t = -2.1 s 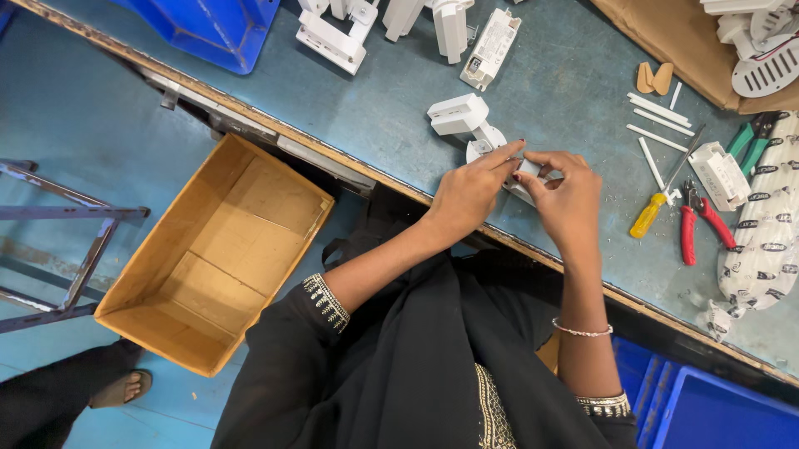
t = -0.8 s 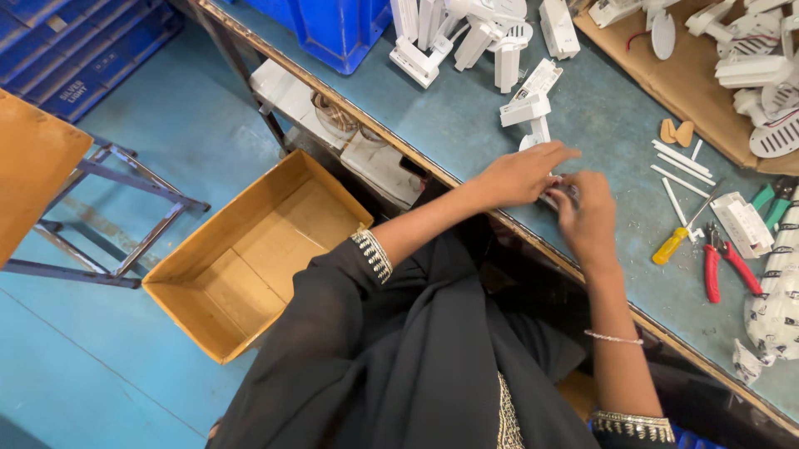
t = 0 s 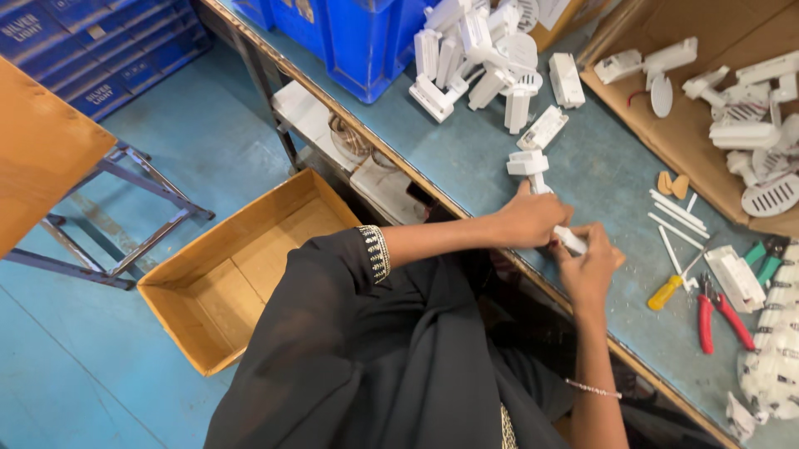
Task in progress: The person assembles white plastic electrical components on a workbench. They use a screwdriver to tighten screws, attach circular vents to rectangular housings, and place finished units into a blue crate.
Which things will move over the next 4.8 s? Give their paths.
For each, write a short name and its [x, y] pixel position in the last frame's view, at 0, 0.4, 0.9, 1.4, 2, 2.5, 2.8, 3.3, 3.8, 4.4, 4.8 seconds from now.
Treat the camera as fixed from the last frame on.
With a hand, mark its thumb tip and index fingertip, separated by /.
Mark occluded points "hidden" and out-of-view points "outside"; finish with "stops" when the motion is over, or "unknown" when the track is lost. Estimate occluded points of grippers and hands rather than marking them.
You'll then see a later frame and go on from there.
white vented fixture with attached driver: [538, 185] [534, 188] [539, 182] [694, 219] outside hidden hidden hidden hidden hidden hidden
white fixture with round vent (second): hidden hidden hidden hidden hidden [526, 37] [526, 37] [526, 37] [531, 27] [554, 95] [578, 206]
white rectangular driver module: [543, 128] [543, 128] [543, 128] [543, 128] [543, 128] [543, 128] [543, 128] [543, 154] [610, 259] [609, 265] [624, 265]
left hand: [555, 235]/[560, 227] [543, 245]/[561, 229] [549, 229]/[565, 220] [531, 216]/[541, 202] [524, 216]/[537, 213] [520, 191]/[526, 181] [556, 134]/[529, 105] [516, 92]/[522, 67] [542, 55]/[544, 52] [567, 108]/[578, 105] [600, 254]/[610, 245]
right hand: [552, 238]/[572, 235] [553, 252]/[571, 235] [556, 245]/[573, 226] [692, 248]/[734, 241] outside unknown

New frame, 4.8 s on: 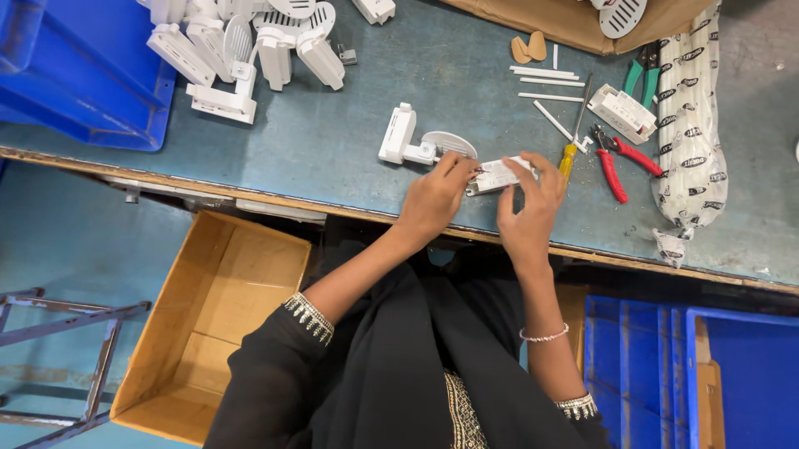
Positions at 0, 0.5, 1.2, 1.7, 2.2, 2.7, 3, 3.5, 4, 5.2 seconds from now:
white fixture with round vent (second): [422, 145] [426, 146] [425, 148] [422, 151] [409, 151] [404, 158] [404, 161] [404, 161] [403, 161] [407, 156]
yellow-handled screwdriver: [571, 151] [571, 151] [571, 151] [571, 151] [569, 158] [705, 120] [680, 160] [612, 156] [597, 153] [601, 139]
left hand: [470, 178]/[475, 165] [471, 179]/[470, 171] [476, 167]/[471, 168] [470, 180]/[464, 175] [461, 178]/[455, 172] [461, 179]/[455, 169] [464, 181]/[458, 170] [464, 179]/[456, 168] [464, 181]/[456, 167] [461, 181]/[461, 173]
right hand: [506, 187]/[505, 158] [489, 179]/[491, 173] [486, 174]/[486, 172] [475, 185]/[469, 169] [578, 188]/[559, 168] [735, 132]/[705, 129] [759, 144]/[675, 173] [647, 129]/[613, 178] [629, 123]/[602, 173] [631, 108]/[601, 162]

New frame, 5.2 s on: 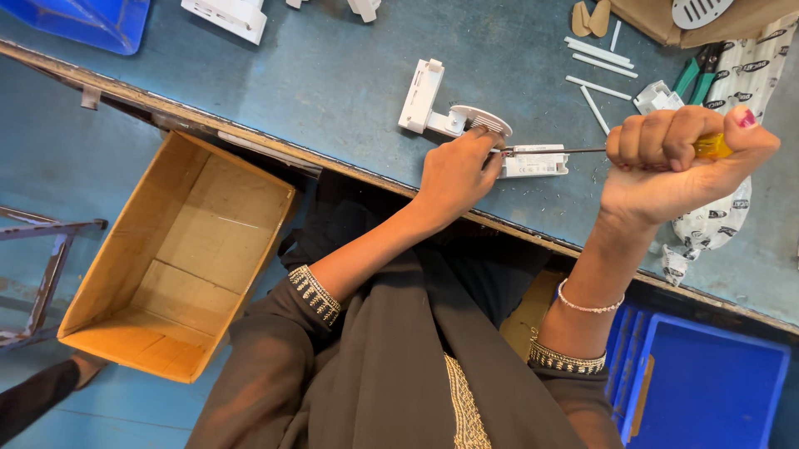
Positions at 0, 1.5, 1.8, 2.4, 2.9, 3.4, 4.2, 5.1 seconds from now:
yellow-handled screwdriver: [693, 147] [695, 162] [681, 155] [671, 139] [653, 138] [646, 134] [681, 145] [675, 134]
left hand: [498, 156]/[499, 146] [499, 162]/[499, 149] [499, 161]/[501, 148] [497, 168]/[499, 150] [495, 171]/[500, 155] [505, 167]/[499, 161] [477, 162]/[492, 149] [497, 160]/[495, 156]
right hand: [756, 121]/[682, 173] [758, 130]/[703, 181] [743, 122]/[701, 170] [754, 92]/[707, 146] [711, 93]/[688, 147] [707, 90]/[684, 143] [727, 91]/[690, 149] [712, 90]/[678, 152]

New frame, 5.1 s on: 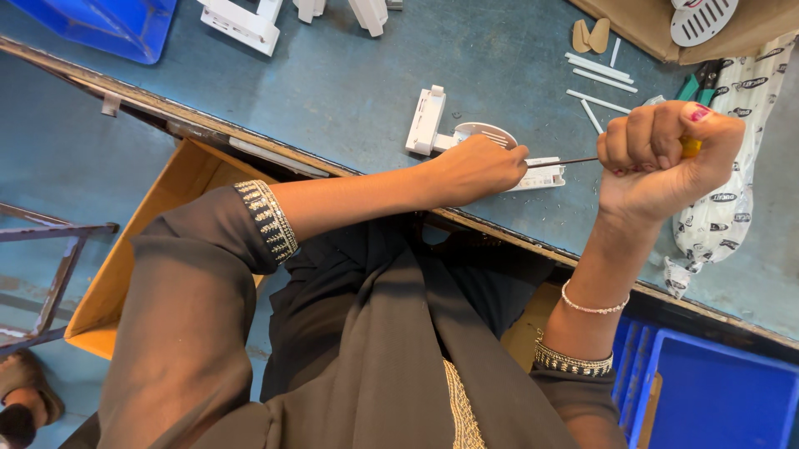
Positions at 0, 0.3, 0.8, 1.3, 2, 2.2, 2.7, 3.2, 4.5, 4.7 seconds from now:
white rectangular driver module: [537, 175] [537, 175] [525, 174] [526, 182] [526, 182] [526, 182] [526, 182] [526, 182] [514, 192] [514, 195]
yellow-handled screwdriver: [674, 150] [694, 154] [561, 190] [581, 177] [588, 105] stops
small grey terminal cap: [395, 5] [395, 5] [395, 5] [395, 5] [395, 5] [395, 5] [490, 22] hidden [512, 164] [508, 165]
left hand: [500, 173]/[497, 168] [495, 177]/[501, 168] [487, 175]/[501, 161] [486, 169]/[497, 159] stops
right hand: [707, 111]/[675, 169] [739, 120]/[696, 172] [525, 191]/[533, 152] [541, 179]/[557, 155] [510, 69]/[521, 45] [440, 28]/outside [484, 44]/[502, 16] [570, 120]/[563, 94] [507, 176]/[514, 153] [506, 177]/[513, 155]

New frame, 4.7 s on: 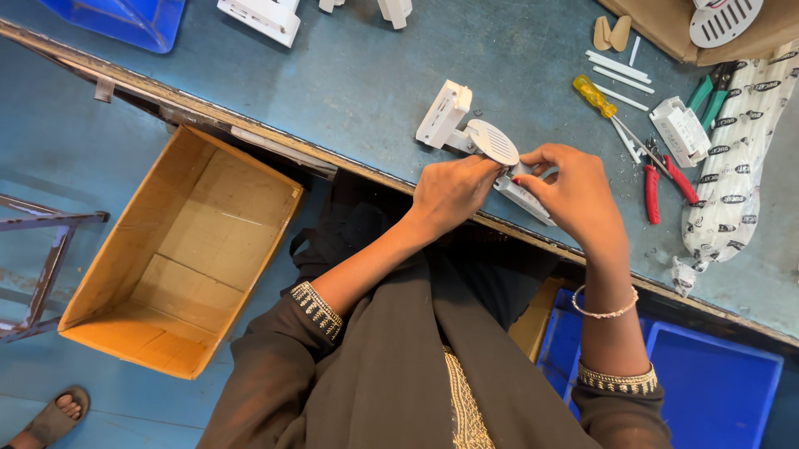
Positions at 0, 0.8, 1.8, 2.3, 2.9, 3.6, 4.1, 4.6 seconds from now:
white fixture with round vent (second): [464, 130] [461, 128] [462, 132] [461, 130] [547, 110] outside outside outside
white rectangular driver module: [524, 197] [512, 184] [524, 183] [524, 180] [604, 134] [788, 273] outside outside
white rectangular driver module (second): [680, 131] [680, 131] [680, 131] [680, 131] [680, 131] [680, 131] [680, 131] [668, 114]
left hand: [497, 171]/[499, 164] [503, 172]/[500, 159] [505, 190]/[508, 163] [512, 186]/[504, 167] [492, 165]/[496, 163] [506, 174]/[507, 174] [516, 178]/[516, 177] [515, 178]/[516, 176]
right hand: [517, 181]/[525, 158] [515, 181]/[520, 164] [511, 196]/[524, 171] [504, 187]/[521, 175] [570, 143]/[611, 122] outside [749, 154]/[793, 138] [661, 149]/[694, 113]

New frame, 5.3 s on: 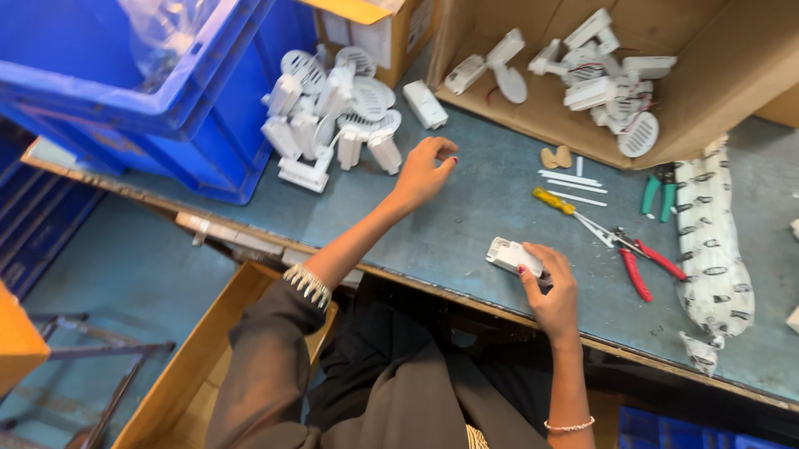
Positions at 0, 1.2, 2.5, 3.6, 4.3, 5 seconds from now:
white fixture with round vent (third): [385, 142] [410, 178] [438, 201] [426, 211] [430, 210] [429, 217]
yellow-handled screwdriver: [564, 207] [564, 207] [564, 207] [564, 207] [564, 207] [549, 201]
left hand: [450, 157]/[451, 148] [405, 181]/[404, 175] [426, 189]/[425, 183] [457, 231]/[459, 228] [461, 232]/[461, 228] [466, 236]/[461, 230]
right hand: [520, 268]/[525, 246] [536, 256]/[531, 250] [463, 238]/[463, 238] [477, 235]/[472, 232] [477, 237]/[476, 228] [544, 212]/[552, 194]

